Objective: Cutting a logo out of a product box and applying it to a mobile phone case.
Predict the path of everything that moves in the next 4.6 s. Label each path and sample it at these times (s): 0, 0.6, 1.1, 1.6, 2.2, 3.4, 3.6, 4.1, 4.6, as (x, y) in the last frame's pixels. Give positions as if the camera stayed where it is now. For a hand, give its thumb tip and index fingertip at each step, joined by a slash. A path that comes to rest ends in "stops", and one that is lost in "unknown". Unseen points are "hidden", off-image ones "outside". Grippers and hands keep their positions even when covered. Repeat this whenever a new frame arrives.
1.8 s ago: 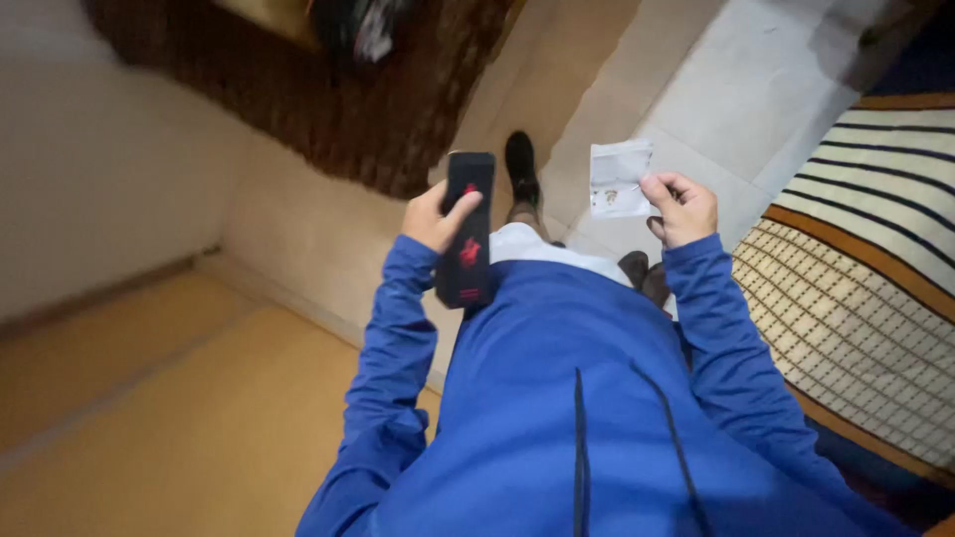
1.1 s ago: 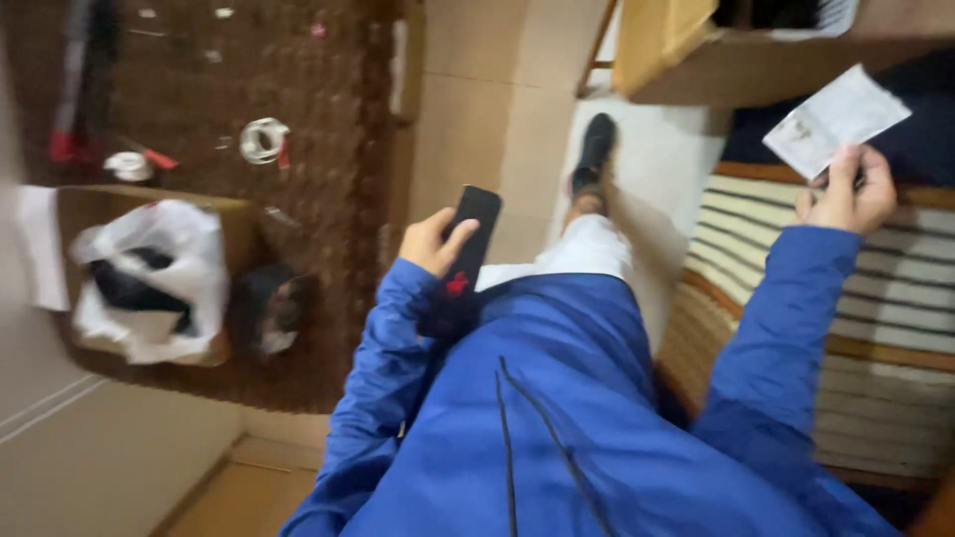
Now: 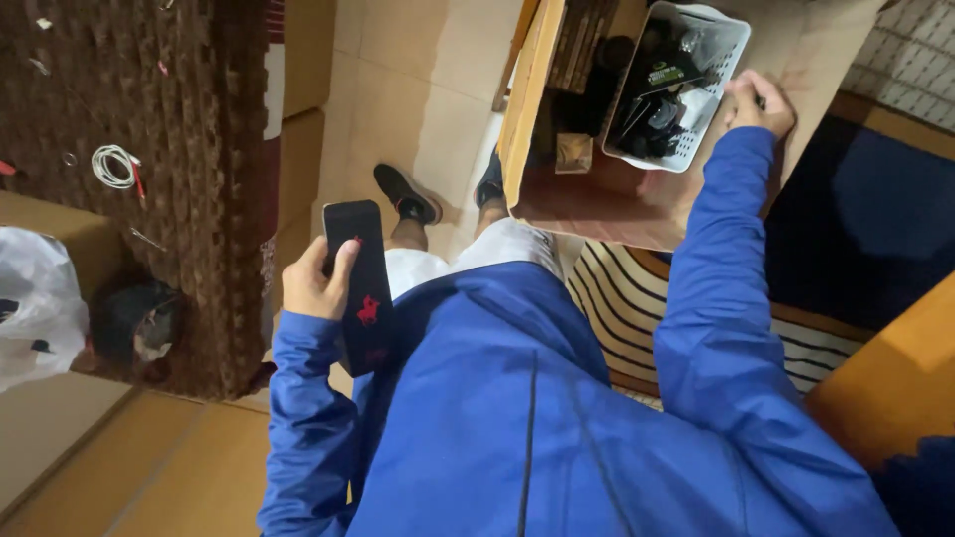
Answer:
black product box with red polo logo: (364, 298) (372, 271) (394, 239) (354, 279) (292, 302) (171, 385) (114, 414) (133, 447) (76, 451)
left hand: (354, 242)/(349, 245) (343, 225)/(343, 221) (320, 207)/(338, 186) (323, 236)/(332, 205) (272, 283)/(282, 246) (210, 414)/(134, 386) (159, 425)/(74, 435) (127, 469)/(132, 430) (62, 477)/(69, 450)
right hand: (741, 81)/(746, 72) (754, 85)/(744, 72) (792, 29)/(736, 60) (403, 207)/(396, 161) (284, 284)/(288, 250) (197, 368)/(151, 352) (136, 404)/(99, 388) (81, 409)/(74, 399) (45, 416)/(43, 408)

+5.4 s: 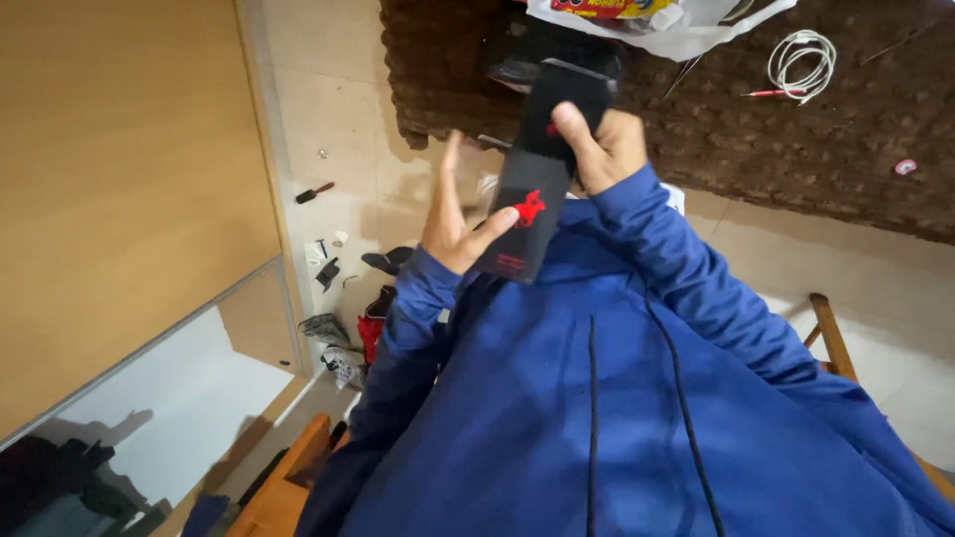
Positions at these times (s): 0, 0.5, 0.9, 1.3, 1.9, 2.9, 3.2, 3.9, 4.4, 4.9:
black product box with red polo logo: (530, 201) (466, 226) (420, 164) (494, 117) hidden (431, 183) (439, 150) (374, 154) (532, 262) (569, 321)
metal scissors: hidden hidden hidden hidden hidden hidden hidden (597, 192) (713, 246) (718, 335)
black zippered pouch: (537, 57) (537, 57) (537, 57) (589, 58) (538, 57) (548, 71) (523, 60) (547, 63) stops
left hand: (516, 216)/(466, 139) (444, 183)/(438, 164) (454, 124)/(443, 114) (486, 125)/(492, 111) (472, 123)/(476, 126) (462, 135)/(468, 131) (421, 94)/(432, 85) (321, 128)/(329, 125) (592, 200)/(623, 148) (661, 238)/(758, 168)
right hand: (553, 126)/(551, 128) (536, 118)/(533, 118) (621, 92)/(630, 77) (478, 44)/(485, 37) (540, 91)/(543, 86) (548, 89)/(555, 76) (525, 44)/(525, 36) (599, 188)/(597, 191) (703, 259)/(697, 238) (709, 392)/(721, 334)

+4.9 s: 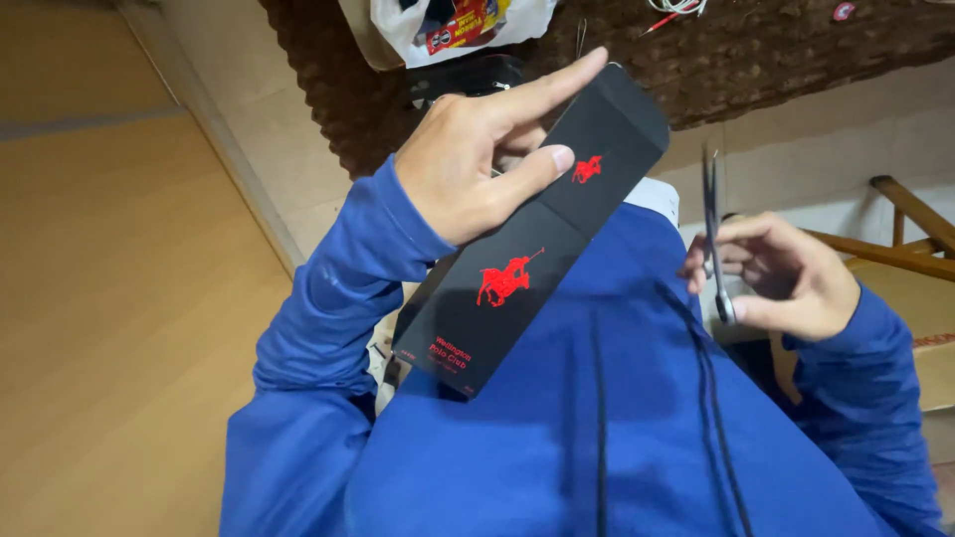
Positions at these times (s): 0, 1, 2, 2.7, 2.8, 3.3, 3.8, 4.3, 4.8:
black product box with red polo logo: (507, 276) (428, 312) (422, 327) (414, 335) (413, 334) (411, 333) (414, 340) (426, 342) (451, 306)
metal scissors: (713, 239) (620, 301) (625, 310) (618, 311) (617, 311) (615, 303) (611, 300) (613, 287) (656, 339)
left hand: (551, 158)/(587, 46) (498, 222)/(557, 149) (480, 231)/(532, 175) (475, 239)/(530, 181) (476, 240)/(534, 183) (469, 246)/(527, 190) (473, 259)/(536, 201) (496, 265)/(553, 206) (504, 214)/(546, 173)
right hand: (735, 301)/(717, 237) (650, 364)/(616, 286) (661, 368)/(621, 293) (653, 367)/(621, 298) (653, 363)/(623, 298) (655, 353)/(625, 299) (651, 346)/(621, 297) (654, 337)/(627, 288) (687, 379)/(659, 315)

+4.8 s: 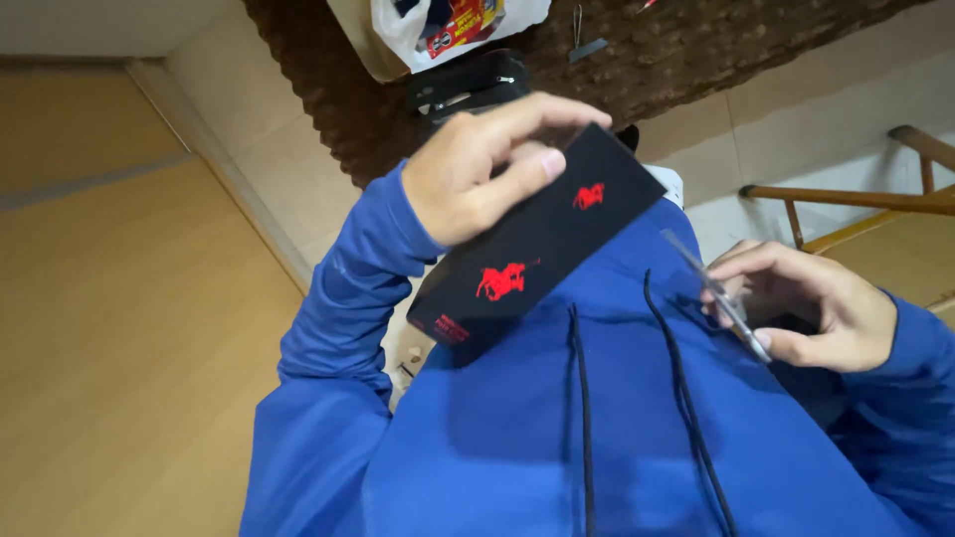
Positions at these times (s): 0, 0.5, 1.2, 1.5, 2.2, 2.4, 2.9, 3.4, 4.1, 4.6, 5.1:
black product box with red polo logo: (506, 277) (521, 266) (525, 270) (527, 271) (521, 266) (532, 261) (542, 251) (519, 257) (520, 269) (560, 66) outside
metal scissors: (716, 295) (666, 282) (655, 262) (642, 253) (647, 253) (655, 250) (669, 230) (680, 229) (674, 228) (697, 233) (627, 141)
left hand: (552, 171)/(590, 122) (577, 141)/(614, 100) (570, 137)/(603, 103) (568, 143)/(600, 92) (564, 133)/(588, 64) (580, 131)/(603, 120) (589, 112)/(622, 106) (550, 100)/(610, 101) (482, 140)/(609, 113) (481, 41)/outside (538, 13)/outside
right hand: (758, 333)/(716, 270) (719, 330)/(672, 274) (710, 305)/(671, 259) (699, 296)/(662, 249) (710, 294)/(665, 250) (709, 296)/(673, 249) (724, 272)/(687, 230) (745, 269)/(705, 228) (738, 269)/(706, 228) (749, 286)/(710, 220) (649, 197)/(634, 153)

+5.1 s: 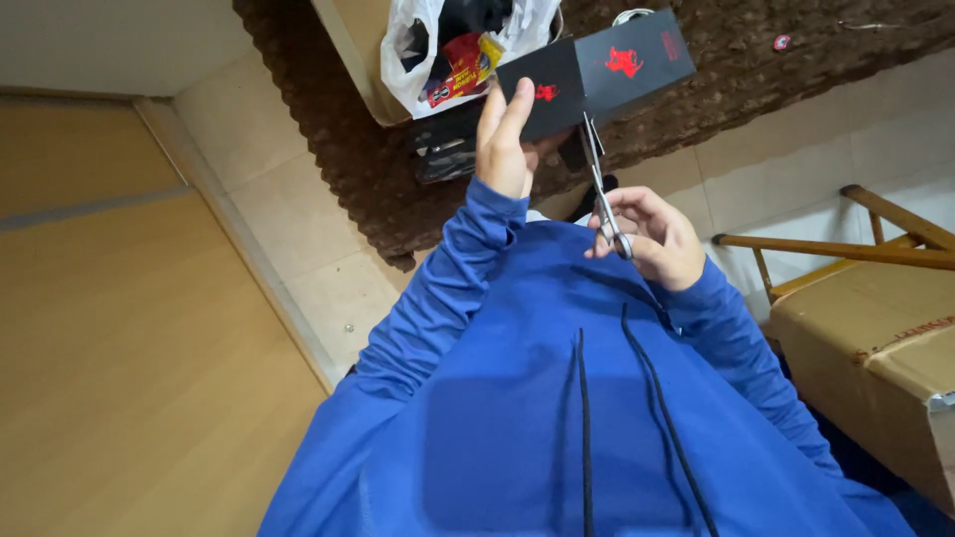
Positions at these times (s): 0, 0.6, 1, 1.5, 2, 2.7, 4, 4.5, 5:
black product box with red polo logo: (624, 72) (652, 88) (662, 63) (666, 77) (710, 126) (683, 97) (644, 100) (659, 123) (629, 116)
metal scissors: (601, 191) (628, 174) (639, 139) (677, 119) (729, 220) (703, 223) (677, 205) (693, 192) (695, 261)
square box flap with small red logo: hidden hidden hidden (619, 3) outside outside stops
left hand: (525, 85)/(534, 59) (535, 81)/(540, 60) (559, 49)/(584, 45) outside/(599, 0) (698, 101)/(708, 98) (646, 95)/(650, 42) (604, 105)/(591, 33) (620, 126)/(615, 54) (587, 93)/(604, 11)
right hand: (621, 239)/(608, 201) (642, 221)/(625, 186) (653, 184)/(644, 153) (688, 158)/(682, 136) (764, 251)/(744, 219) (700, 272)/(706, 220) (676, 264)/(705, 232) (684, 249)/(726, 230) (725, 324)/(703, 268)

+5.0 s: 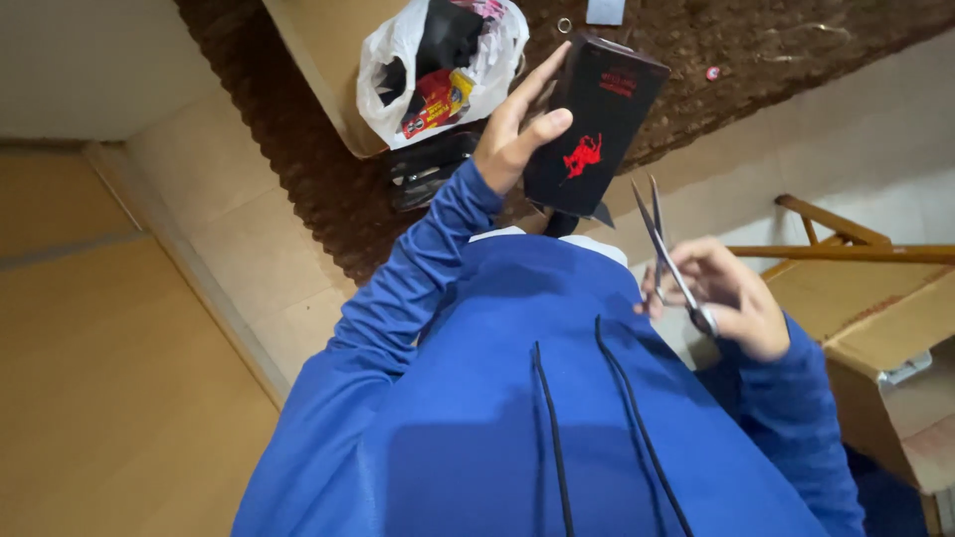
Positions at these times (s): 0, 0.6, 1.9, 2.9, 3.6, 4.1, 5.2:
black product box with red polo logo: (594, 131) (620, 181) (631, 207) (642, 150) (656, 126) (671, 141) (669, 167)
metal scissors: (666, 257) (668, 239) (646, 272) (640, 232) (676, 237) (675, 230) (708, 219)
left hand: (556, 112)/(563, 42) (590, 170)/(612, 98) (595, 235)/(675, 134) (565, 158)/(594, 160) (621, 127)/(632, 72) (622, 147)/(646, 101) (630, 174)/(663, 108)
right hand: (699, 310)/(673, 263) (706, 294)/(658, 250) (687, 324)/(665, 272) (659, 278)/(671, 241) (704, 283)/(699, 246) (689, 287)/(716, 264) (738, 272)/(790, 266)

